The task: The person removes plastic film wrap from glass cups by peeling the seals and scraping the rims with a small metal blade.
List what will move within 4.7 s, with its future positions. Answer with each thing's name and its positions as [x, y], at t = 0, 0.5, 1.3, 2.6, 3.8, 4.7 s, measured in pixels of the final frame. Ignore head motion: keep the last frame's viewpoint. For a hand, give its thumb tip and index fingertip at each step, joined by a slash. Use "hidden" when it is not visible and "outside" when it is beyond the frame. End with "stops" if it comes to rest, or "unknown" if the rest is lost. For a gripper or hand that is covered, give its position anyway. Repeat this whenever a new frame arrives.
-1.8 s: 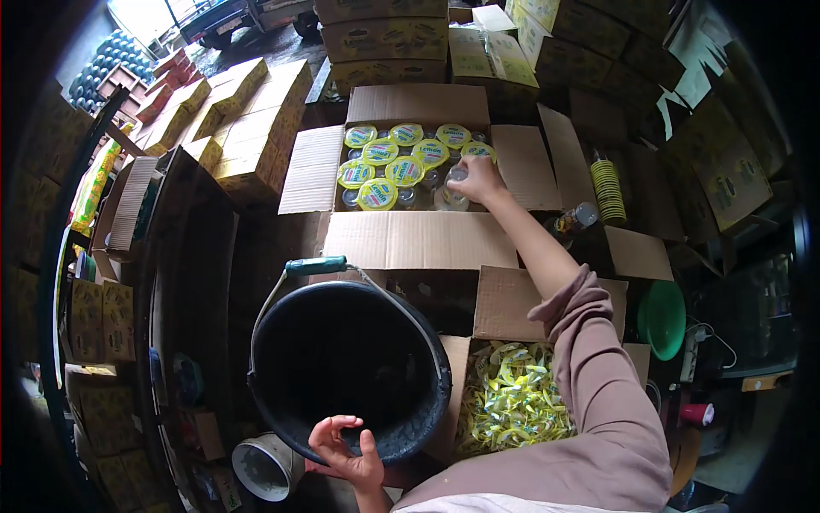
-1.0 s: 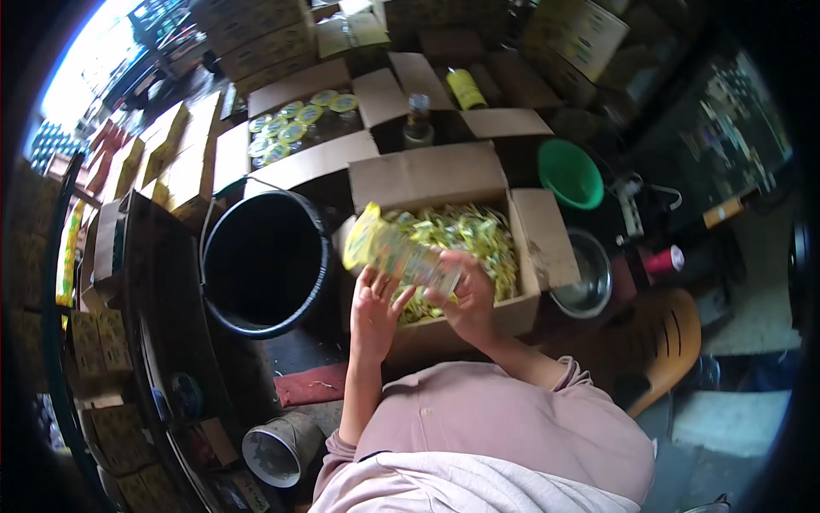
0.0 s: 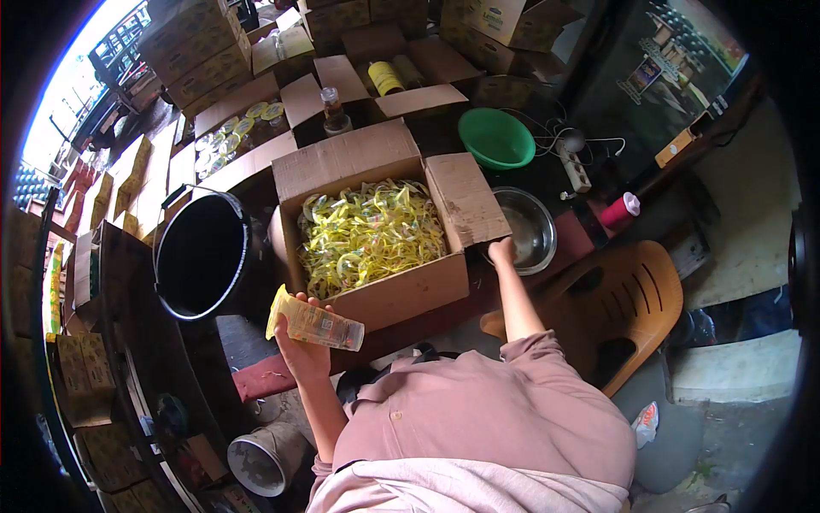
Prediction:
clear plastic drink cup with yellow rim: [316, 324] [184, 283] [198, 265] stops
small metal blade: hidden [486, 257] [202, 251] [197, 263] [183, 266] [192, 263]
yellow printed film seal: [275, 312] [167, 276] [198, 263] stops
left hand: [272, 319]/[292, 296] [182, 274]/[175, 257] [211, 279]/[195, 251] [212, 274]/[194, 249] [209, 271]/[179, 254] [211, 275]/[183, 252]
right hand: [489, 239]/[501, 234] [476, 270]/[482, 269] [212, 270]/[208, 249] [216, 264]/[203, 264] [192, 276]/[183, 263] [205, 276]/[196, 268]

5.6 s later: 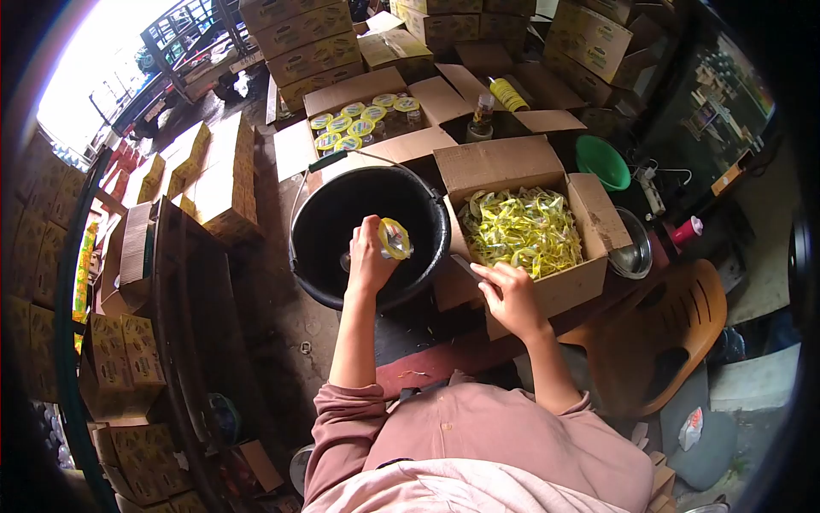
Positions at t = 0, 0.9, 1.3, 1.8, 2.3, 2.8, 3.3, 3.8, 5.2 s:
clear plastic drink cup with yellow rim: [382, 244] [359, 264] [359, 264] [335, 231] [349, 245] [360, 273] [371, 244] [378, 248] [400, 246]
small metal blade: [466, 267] [539, 328] [543, 335] [561, 337] [567, 342] [564, 337] [581, 334] [619, 273] [624, 225]
yellow printed film seal: [395, 239] [390, 271] [389, 271] [365, 241] [374, 247] [382, 276] [383, 244] [387, 248] [407, 242]
left hand: [398, 255]/[379, 221] [383, 260]/[386, 251] [380, 261]/[382, 253] [355, 227]/[359, 217] [363, 268]/[363, 230] [367, 300]/[362, 275] [384, 260]/[366, 227] [388, 272]/[363, 255] [413, 259]/[382, 240]
right hand: [483, 286]/[475, 268] [546, 348]/[551, 324] [549, 355]/[553, 333] [566, 356]/[569, 334] [571, 358]/[575, 338] [569, 356]/[573, 334] [584, 353]/[590, 333] [620, 290]/[627, 271] [626, 243]/[624, 229]

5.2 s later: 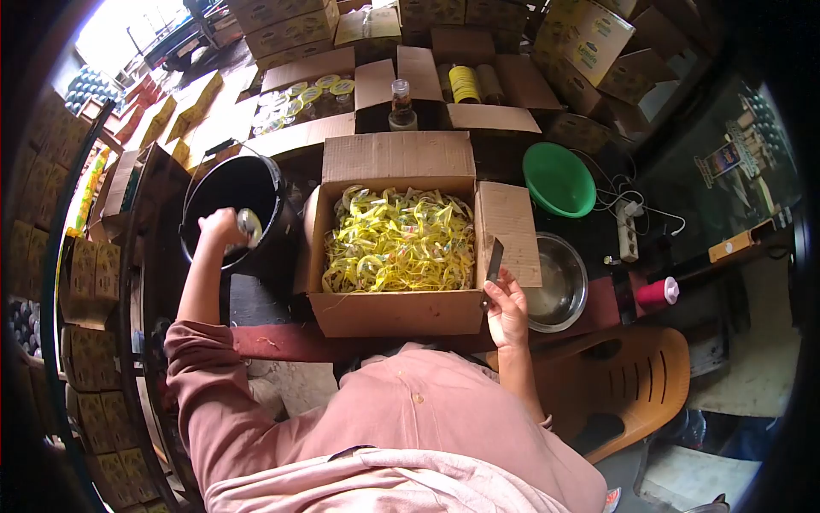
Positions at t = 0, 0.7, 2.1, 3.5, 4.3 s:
clear plastic drink cup with yellow rim: [242, 230] [232, 228] [403, 241] [424, 257] [424, 238]
small metal blade: [495, 262] [485, 269] [477, 236] [464, 216] [445, 216]
yellow printed film seal: [250, 227] [241, 225] [408, 232] [429, 243] [438, 228]
left hand: [247, 243]/[231, 222] [243, 242]/[223, 224] [416, 264]/[401, 222] [433, 296]/[435, 244] [426, 272]/[414, 209]
right hand: [486, 286]/[498, 266] [476, 290]/[487, 272] [476, 251]/[484, 241] [456, 241]/[443, 217] [458, 229]/[444, 199]

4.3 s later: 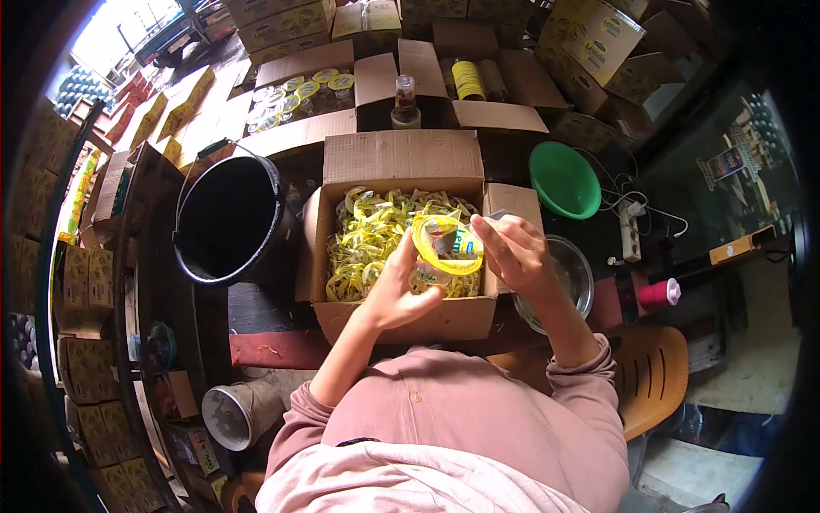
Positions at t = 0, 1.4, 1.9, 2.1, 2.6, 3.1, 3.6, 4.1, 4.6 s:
clear plastic drink cup with yellow rim: [443, 253] [437, 256] [444, 256] [442, 259] [448, 281] [438, 284] [445, 264] [438, 296] [425, 308]
small metal blade: [469, 232] [454, 239] [455, 239] [456, 245] [459, 245] [465, 229] [471, 223] [461, 239] [446, 254]
yellow printed film seal: [460, 244] [462, 242] [464, 248] [462, 249] [468, 259] [466, 256] [460, 248] [451, 266] [446, 266]
left hand: [445, 288]/[432, 221] [434, 296]/[428, 224] [454, 281]/[427, 231] [452, 287]/[432, 234] [457, 318]/[468, 276] [431, 314]/[468, 281] [457, 295]/[438, 236] [441, 336]/[463, 296] [406, 331]/[459, 318]
right hand: [481, 244]/[471, 215] [477, 236]/[472, 205] [481, 238]/[474, 211] [478, 243]/[474, 216] [472, 249]/[469, 217] [466, 248]/[464, 215] [469, 244]/[461, 212] [460, 265]/[457, 239] [446, 276]/[442, 260]

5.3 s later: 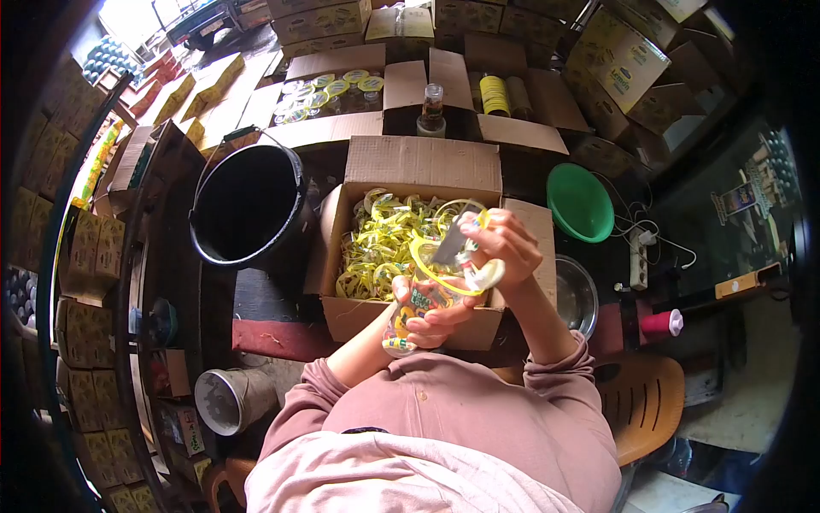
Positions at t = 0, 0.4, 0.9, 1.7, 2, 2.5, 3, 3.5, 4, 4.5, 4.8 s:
clear plastic drink cup with yellow rim: [429, 292] [405, 297] [413, 236] [415, 244] [422, 245] [420, 248] [427, 251] [436, 257] stops
small metal blade: [452, 241] [483, 266] [493, 224] [464, 256] [471, 254] [468, 260] [474, 251] [482, 244] [482, 242] [476, 240] [473, 244]
yellow printed film seal: [477, 254] [460, 238] hidden hidden hidden hidden hidden hidden hidden hidden hidden
left hand: [395, 293]/[468, 300] [378, 321]/[437, 283] [428, 270]/[405, 211] [441, 281]/[396, 216] [454, 280]/[401, 219] [456, 278]/[398, 220] [464, 279]/[406, 228] [464, 285]/[416, 232] [463, 290]/[417, 232] [457, 291]/[410, 232] [457, 293]/[412, 236]
right hand: [465, 235]/[465, 225] [506, 259]/[476, 223] [492, 243]/[499, 224] [458, 271]/[472, 264] [459, 270]/[473, 263] [456, 278]/[473, 269] [455, 269]/[475, 260] [472, 260]/[486, 253] [477, 259]/[485, 252] [472, 260]/[479, 250] [471, 262]/[480, 253]

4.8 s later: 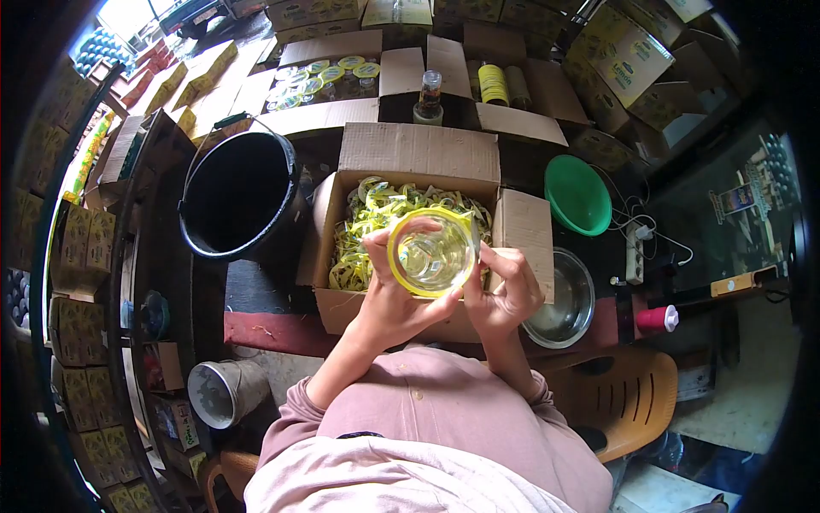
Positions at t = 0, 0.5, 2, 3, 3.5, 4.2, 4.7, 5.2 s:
clear plastic drink cup with yellow rim: [432, 253] [439, 261] [432, 257] [434, 257] [431, 255] [430, 259] [440, 273] [432, 250]
small metal blade: [475, 237] [481, 237] [483, 254] [483, 239] [479, 235] [474, 241] [475, 242] [479, 247]
left hand: [459, 289]/[413, 229] [459, 300]/[427, 231] [464, 292]/[423, 225] [452, 296]/[443, 227] [453, 297]/[440, 216] [454, 294]/[432, 220] [458, 312]/[451, 236] [456, 286]/[433, 216]
right hand: [473, 256]/[483, 247] [479, 256]/[487, 249] [467, 269]/[484, 264] [475, 258]/[485, 250] [474, 254]/[483, 247] [472, 259]/[480, 253] [472, 260]/[484, 253] [474, 261]/[484, 260]

